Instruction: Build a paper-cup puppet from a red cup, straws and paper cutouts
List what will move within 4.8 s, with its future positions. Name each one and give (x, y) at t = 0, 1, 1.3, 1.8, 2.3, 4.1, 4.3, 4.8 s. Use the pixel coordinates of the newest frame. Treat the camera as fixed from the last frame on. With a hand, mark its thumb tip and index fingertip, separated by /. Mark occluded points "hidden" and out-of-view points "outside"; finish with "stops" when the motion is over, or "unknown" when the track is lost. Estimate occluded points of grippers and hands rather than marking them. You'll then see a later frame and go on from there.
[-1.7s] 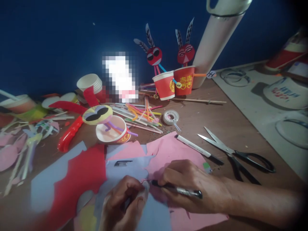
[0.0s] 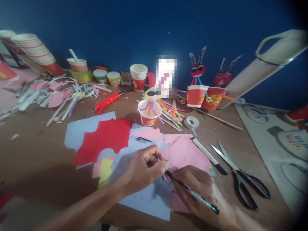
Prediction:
black pen: (192, 192) (168, 141) (164, 141) (163, 141) (160, 147) hidden (175, 146) (189, 175)
left hand: (166, 162)/(162, 167) (160, 168)/(157, 157) (163, 172)/(157, 154) (160, 175)/(155, 155) (165, 175)/(152, 141) (161, 174)/(153, 142) (160, 172)/(155, 144) (163, 164)/(161, 167)
right hand: (177, 182)/(173, 183) (162, 149)/(161, 152) (161, 148)/(158, 152) (158, 149)/(160, 151) (156, 153)/(152, 158) unknown

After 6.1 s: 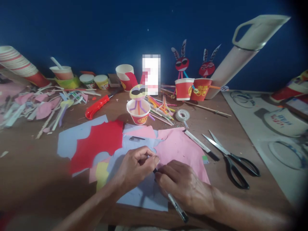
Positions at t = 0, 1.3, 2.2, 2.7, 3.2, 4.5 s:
black pen: (171, 197) (182, 188) (175, 144) (162, 137) (154, 143) (226, 169)
white glue stick: (152, 158) (155, 159) (155, 159) (156, 163) (154, 162) (141, 148)
left hand: (156, 158)/(154, 165) (155, 158)/(154, 165) (152, 162)/(150, 148) (159, 168)/(154, 149) (151, 164)/(147, 145) (130, 134)/(138, 142)
right hand: (163, 180)/(162, 187) (172, 179)/(168, 181) (167, 148)/(168, 152) (157, 143)/(157, 147) (150, 149)/(144, 154) (219, 158)/(204, 160)

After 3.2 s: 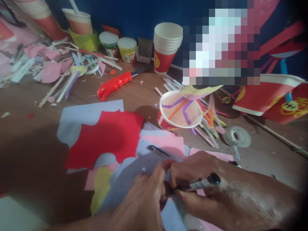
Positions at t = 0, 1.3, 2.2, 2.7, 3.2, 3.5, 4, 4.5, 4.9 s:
black pen: (195, 185) hidden outside outside outside outside outside outside outside
white glue stick: (185, 215) (169, 186) outside (188, 213) (168, 204) (190, 192) outside outside (192, 230)
left hand: (179, 216)/(174, 169) (159, 159)/(166, 170) outside/(199, 228) (195, 227)/(188, 210) (177, 199)/(164, 191) (203, 181)/(182, 182) outside (185, 230)/(201, 226) (190, 230)/(207, 229)

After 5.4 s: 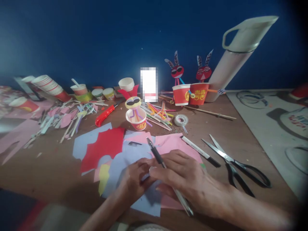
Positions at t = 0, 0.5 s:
black pen: (169, 178) (161, 180)
white glue stick: (152, 172) (145, 175)
left hand: (155, 174)/(158, 168) (126, 174)/(132, 171)
right hand: (162, 180)/(152, 175) (156, 179)/(143, 178)

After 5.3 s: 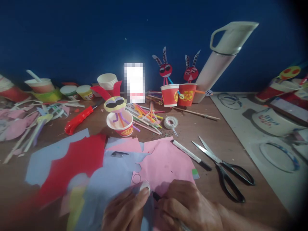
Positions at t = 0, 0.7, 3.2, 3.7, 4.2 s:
black pen: (170, 212) (152, 203) (140, 159) (140, 147) (202, 162)
right hand: (166, 216)/(160, 212) (154, 223)/(155, 215) (132, 167)/(143, 175) (131, 158)/(139, 167) (194, 158)/(191, 170)

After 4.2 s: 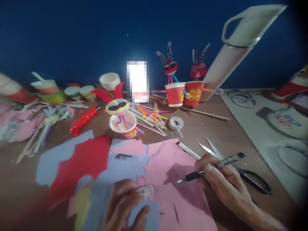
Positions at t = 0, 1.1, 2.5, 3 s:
black pen: (212, 169) (235, 140) hidden hidden
white glue stick: hidden (222, 135) (205, 122) (205, 122)
right hand: (203, 165)/(199, 177) (223, 141)/(223, 128) unknown

